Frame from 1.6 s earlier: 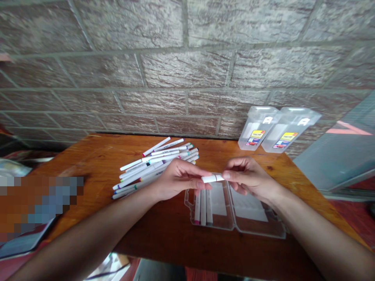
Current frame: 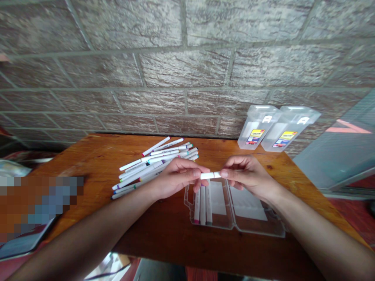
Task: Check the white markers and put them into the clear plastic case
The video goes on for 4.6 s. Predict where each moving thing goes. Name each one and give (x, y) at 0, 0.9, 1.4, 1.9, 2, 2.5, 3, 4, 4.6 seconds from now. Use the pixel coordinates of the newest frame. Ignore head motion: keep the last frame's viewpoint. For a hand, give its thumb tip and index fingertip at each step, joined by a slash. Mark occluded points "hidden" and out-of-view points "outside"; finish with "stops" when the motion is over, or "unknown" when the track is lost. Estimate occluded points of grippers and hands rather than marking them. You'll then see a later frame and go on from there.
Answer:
white marker: (222, 174) (221, 173) (220, 172) (222, 174) (221, 175) (220, 172) (219, 171) (218, 167) (218, 168)
left hand: (201, 174)/(209, 173) (203, 176)/(209, 171) (202, 172)/(208, 166) (202, 179)/(209, 170) (202, 179)/(209, 170) (203, 172)/(208, 169) (204, 174)/(207, 168) (205, 171)/(202, 167) (207, 171)/(203, 169)
right hand: (219, 175)/(226, 177) (218, 175)/(224, 176) (218, 171)/(223, 174) (219, 175)/(223, 177) (219, 175)/(222, 177) (218, 173)/(222, 175) (216, 172)/(221, 174) (220, 166)/(220, 169) (219, 167)/(219, 169)

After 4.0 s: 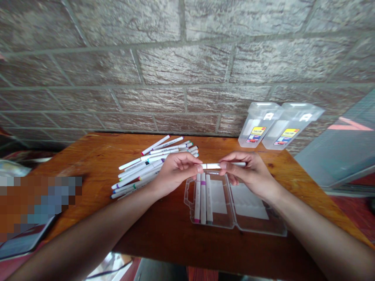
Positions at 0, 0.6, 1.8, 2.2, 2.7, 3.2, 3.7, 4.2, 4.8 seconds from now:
white marker: (219, 165) (218, 167) (216, 169) (216, 168) (216, 169) (215, 174) stops
left hand: (206, 169)/(202, 166) (207, 170)/(203, 167) (209, 171)/(201, 170) (208, 168)/(201, 171) (209, 171)/(202, 171) (208, 177)/(206, 175) (206, 178)/(207, 175) (208, 178)/(206, 176) (207, 180)/(208, 178)
right hand: (221, 164)/(221, 167) (220, 166)/(220, 167) (216, 169)/(215, 169) (216, 169)/(215, 169) (216, 170)/(215, 170) (211, 178)/(213, 178) (212, 177)/(213, 178) (212, 177)/(213, 179) (209, 180)/(213, 182)

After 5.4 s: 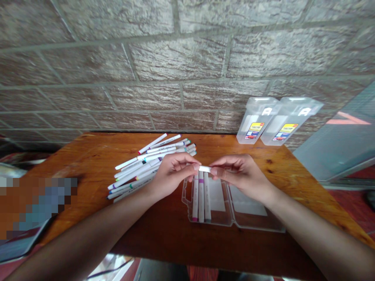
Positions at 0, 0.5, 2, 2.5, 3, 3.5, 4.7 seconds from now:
white marker: (209, 169) (205, 165) (203, 157) (203, 157) (203, 157) (204, 157) (210, 156)
left hand: (202, 167)/(201, 169) (196, 159)/(196, 163) (187, 149)/(186, 153) (187, 149)/(186, 153) (187, 149)/(187, 153) (192, 154)/(193, 155) (192, 159)/(200, 151)
right hand: (211, 172)/(208, 172) (214, 168)/(210, 165) (224, 162)/(215, 156) (225, 164)/(216, 156) (223, 165)/(216, 156) (220, 158)/(216, 157) (227, 149)/(224, 151)

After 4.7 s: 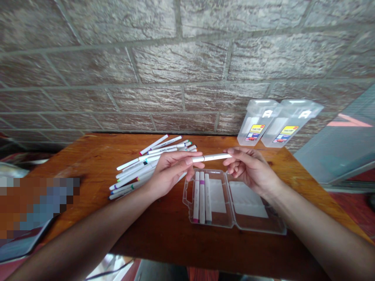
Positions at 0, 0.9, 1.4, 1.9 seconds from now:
left hand: (193, 161)/(201, 153) (198, 160)/(198, 157) (202, 163)/(198, 161) (203, 168)/(202, 164)
right hand: (228, 151)/(225, 153) (224, 154)/(225, 160) (219, 159)/(220, 162) (214, 167)/(214, 167)

